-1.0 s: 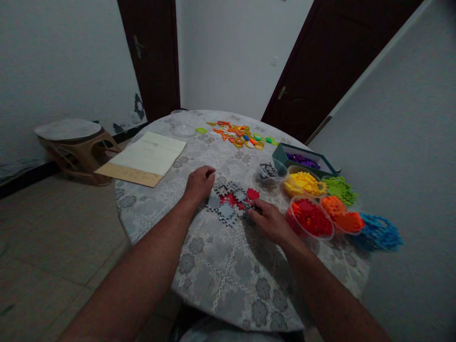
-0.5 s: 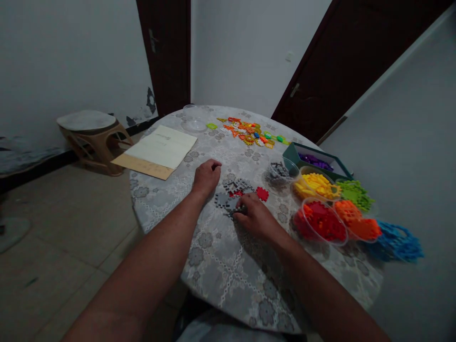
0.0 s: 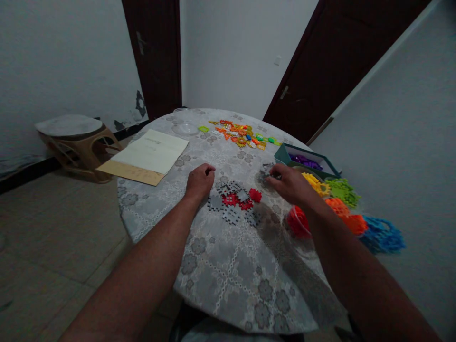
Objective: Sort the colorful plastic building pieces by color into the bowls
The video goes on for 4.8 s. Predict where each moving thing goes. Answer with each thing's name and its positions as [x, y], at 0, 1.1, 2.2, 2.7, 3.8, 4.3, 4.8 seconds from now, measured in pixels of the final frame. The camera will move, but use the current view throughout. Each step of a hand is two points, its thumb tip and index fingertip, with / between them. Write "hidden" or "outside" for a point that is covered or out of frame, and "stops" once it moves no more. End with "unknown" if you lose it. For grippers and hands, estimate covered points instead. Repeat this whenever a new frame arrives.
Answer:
gray building piece: [253, 218] [254, 216] [276, 168] [272, 171] hidden hidden hidden
bunch of gray building pieces: [229, 190] [229, 190] [229, 190] [229, 190] [240, 192] [245, 196] [283, 175]
left hand: [212, 173]/[215, 171] [227, 193]/[229, 180] [231, 193]/[234, 184] [221, 213]/[229, 193] [231, 202]/[241, 180] [239, 206]/[249, 181] [235, 224]/[249, 197]
right hand: [268, 180]/[268, 180] [255, 217]/[258, 220] [273, 173]/[274, 163] [286, 169]/[282, 161] [241, 201]/[243, 184] [241, 206]/[241, 188] [286, 181]/[284, 167]

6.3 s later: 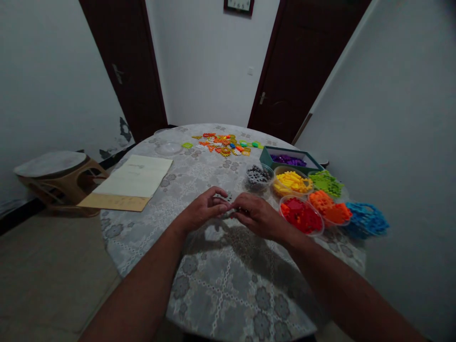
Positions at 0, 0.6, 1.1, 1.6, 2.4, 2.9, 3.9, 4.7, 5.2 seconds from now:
gray building piece: [230, 209] [259, 175] hidden hidden hidden hidden hidden hidden hidden
gray building piece: [226, 197] [226, 197] [226, 197] [227, 193] [259, 171] hidden hidden hidden hidden
bunch of red building pieces: [239, 206] [239, 206] [234, 207] [241, 204] [237, 206] [238, 206] [236, 202] [312, 194] [313, 206]
red building piece: [220, 210] [220, 210] [220, 210] [220, 210] [220, 210] [222, 211] [225, 202] [281, 191] [301, 204]
left hand: [229, 208]/[226, 198] [212, 196]/[213, 191] [216, 201]/[217, 191] [225, 200]/[220, 192] [243, 177]/[244, 168] [221, 220]/[221, 204] [235, 206]/[233, 205] [279, 198]/[282, 192] [301, 216]/[300, 198]
right hand: [236, 212]/[231, 214] [265, 171]/[263, 166] [229, 211]/[237, 201] [234, 213]/[239, 205] [235, 213]/[238, 204] [243, 211]/[239, 202] [237, 209]/[234, 202] [306, 194]/[303, 183] [313, 204]/[312, 207]

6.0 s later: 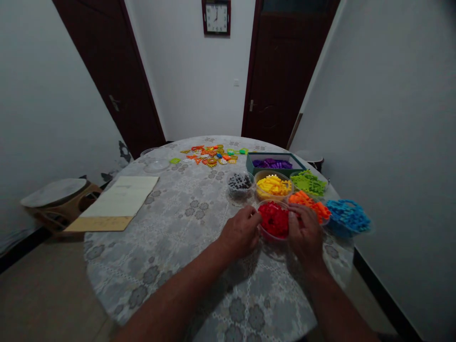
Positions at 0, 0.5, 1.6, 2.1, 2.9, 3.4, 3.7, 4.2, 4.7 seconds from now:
large clear plastic bowl: [274, 222] [266, 223] [212, 203] [198, 198] [236, 202] [252, 210] [261, 215] [275, 224] [275, 224]
left hand: [255, 231]/[262, 226] [250, 233]/[253, 234] [194, 205]/[195, 210] [181, 207]/[185, 206] [219, 202]/[220, 208] unknown
right hand: [293, 214]/[288, 210] [311, 220]/[300, 216] [228, 215]/[228, 220] [227, 221]/[226, 226] [214, 237]/[213, 233] unknown

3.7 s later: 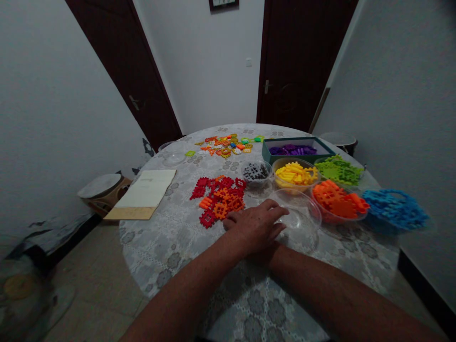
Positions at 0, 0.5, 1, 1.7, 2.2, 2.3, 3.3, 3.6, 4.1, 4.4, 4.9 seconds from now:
large clear plastic bowl: [278, 207] [295, 215] stops
right hand: [222, 213]/[222, 206] [229, 233]/[224, 223] [238, 221]/[234, 210] [239, 222]/[231, 213] [236, 221]/[230, 211] [236, 222]/[230, 212] [236, 219]/[235, 209] [232, 230]/[227, 220] [230, 234]/[224, 226] [233, 227]/[226, 214] [233, 225]/[231, 216]

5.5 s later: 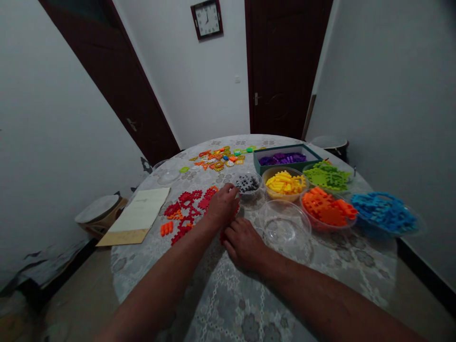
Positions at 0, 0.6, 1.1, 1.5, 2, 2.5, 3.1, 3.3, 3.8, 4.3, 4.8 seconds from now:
small clear plastic bowl: [246, 185] [230, 190] [199, 199] [191, 188] [235, 180] [243, 182] [235, 195] [235, 195] [235, 195] [245, 184] [245, 181]
left hand: [237, 198]/[240, 193] [224, 197]/[225, 199] [187, 216]/[189, 217] [178, 206]/[181, 206] [231, 178]/[231, 179] [237, 179]/[238, 170] [206, 209]/[203, 199] [208, 214]/[204, 203] [230, 211]/[230, 205] [235, 186]/[238, 186] [224, 199]/[221, 188]

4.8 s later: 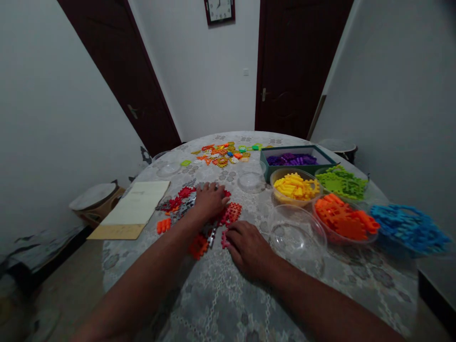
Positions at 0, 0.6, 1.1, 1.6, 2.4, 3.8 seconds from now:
left hand: [228, 198]/[225, 186] [217, 194]/[210, 187] [228, 196]/[221, 186] [197, 221]/[194, 205] [204, 216]/[202, 204] [205, 259]/[203, 231]
right hand: [228, 246]/[224, 239] [230, 246]/[225, 238] [231, 245]/[225, 237] [230, 246]/[225, 238] [232, 247]/[225, 236] [222, 261]/[214, 241]

